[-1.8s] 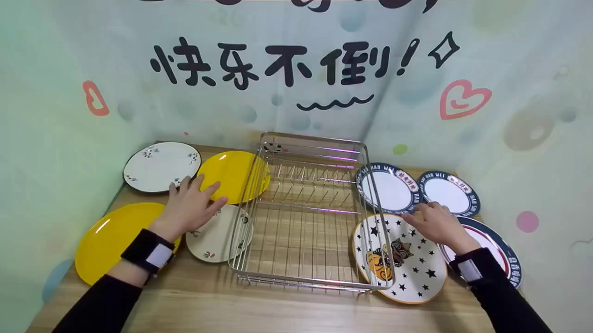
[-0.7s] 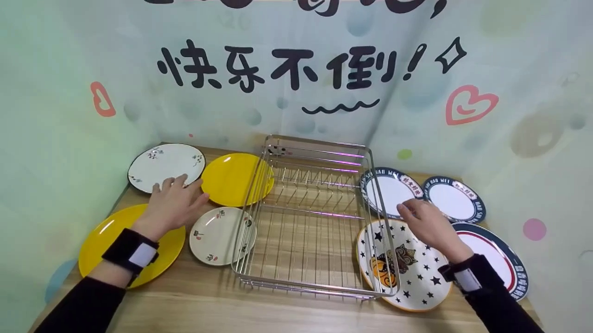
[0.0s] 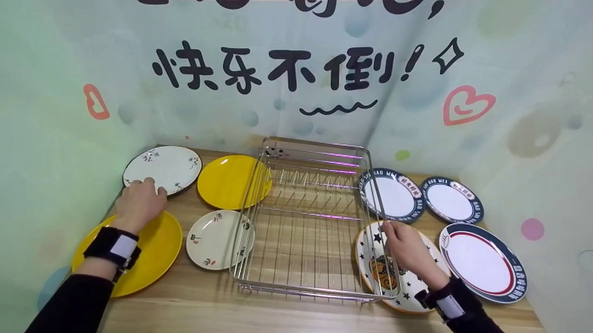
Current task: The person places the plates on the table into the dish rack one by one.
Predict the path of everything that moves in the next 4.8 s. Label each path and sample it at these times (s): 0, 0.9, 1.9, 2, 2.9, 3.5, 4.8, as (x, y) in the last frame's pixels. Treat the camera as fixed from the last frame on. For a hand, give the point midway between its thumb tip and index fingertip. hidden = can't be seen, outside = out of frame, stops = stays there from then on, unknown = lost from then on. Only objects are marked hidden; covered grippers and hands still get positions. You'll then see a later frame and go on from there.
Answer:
white floral plate with dark rim: (162, 170) (164, 170) (162, 171) (162, 170) (163, 169) (162, 147) (249, 116)
left hand: (155, 183) (135, 183) (133, 184) (133, 185) (133, 179) (135, 162) (212, 136)

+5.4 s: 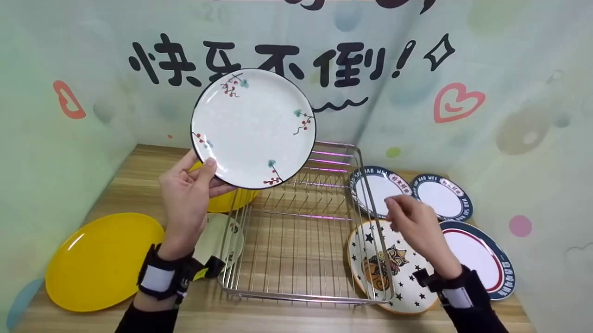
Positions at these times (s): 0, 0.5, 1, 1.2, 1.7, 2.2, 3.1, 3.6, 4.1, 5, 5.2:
white floral plate with dark rim: (253, 129) (266, 136) (284, 153) (287, 157) (297, 169) (301, 173) (301, 174) (303, 176) (307, 179) (354, 165) (361, 163)
left hand: (209, 143) (219, 148) (236, 156) (240, 158) (249, 164) (253, 167) (253, 168) (257, 169) (262, 173) (231, 204) (230, 211)
right hand: (383, 198) (366, 179) (359, 171) (359, 169) (349, 171) (344, 177) (342, 181) (341, 180) (347, 180) (389, 165) (394, 159)

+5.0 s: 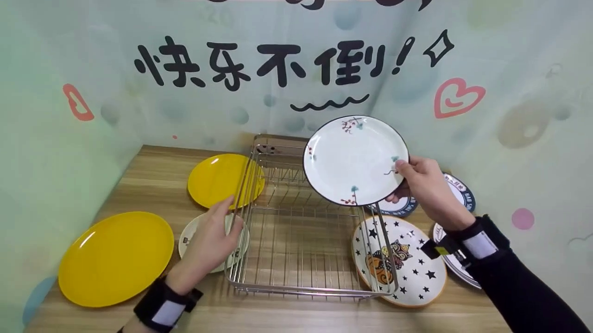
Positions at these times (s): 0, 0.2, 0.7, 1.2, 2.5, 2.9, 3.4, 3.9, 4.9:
white floral plate with dark rim: (356, 160) (363, 158) (378, 158) (383, 156) (356, 173) stops
right hand: (390, 160) (396, 154) (409, 143) (413, 135) (376, 151) (371, 155) (380, 155) stops

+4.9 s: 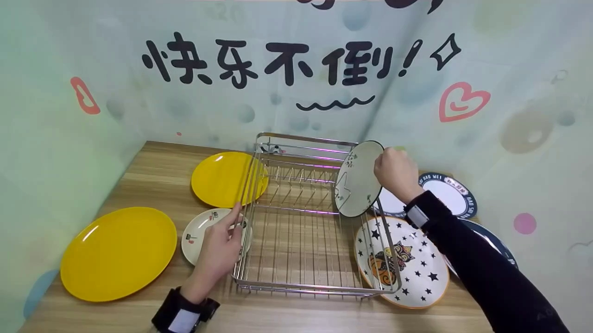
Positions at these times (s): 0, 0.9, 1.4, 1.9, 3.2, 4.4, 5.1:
right hand: (384, 156) (381, 155) (408, 190) (446, 235) (419, 222) (408, 228) (411, 228)

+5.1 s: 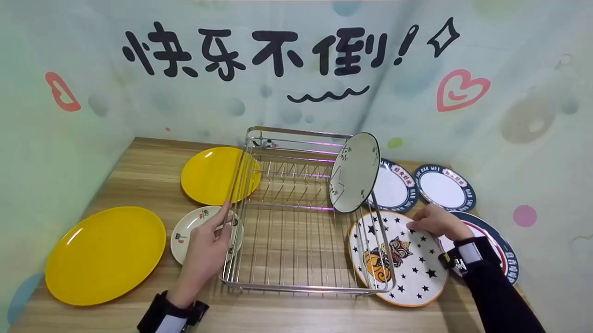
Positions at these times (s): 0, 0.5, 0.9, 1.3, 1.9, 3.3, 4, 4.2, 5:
orange-rimmed Halloween plate with stars: (399, 259) (405, 256) (408, 256) (410, 255) (415, 245) (432, 228) (431, 213) (433, 208) (449, 170)
right hand: (408, 222) (418, 219) (425, 220) (431, 219) (445, 219) (467, 205) (468, 193) (471, 186) (494, 154)

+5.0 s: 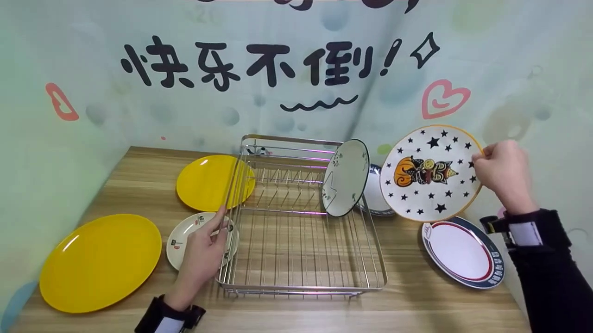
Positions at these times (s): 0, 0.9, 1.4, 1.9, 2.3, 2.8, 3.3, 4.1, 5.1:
orange-rimmed Halloween plate with stars: (432, 173) (440, 129) (392, 128) (364, 143) (357, 150) (351, 154) (347, 159) (343, 167) (338, 172)
right hand: (473, 158) (491, 100) (432, 89) (410, 105) (391, 108) (377, 116) (366, 123) (355, 130) (350, 135)

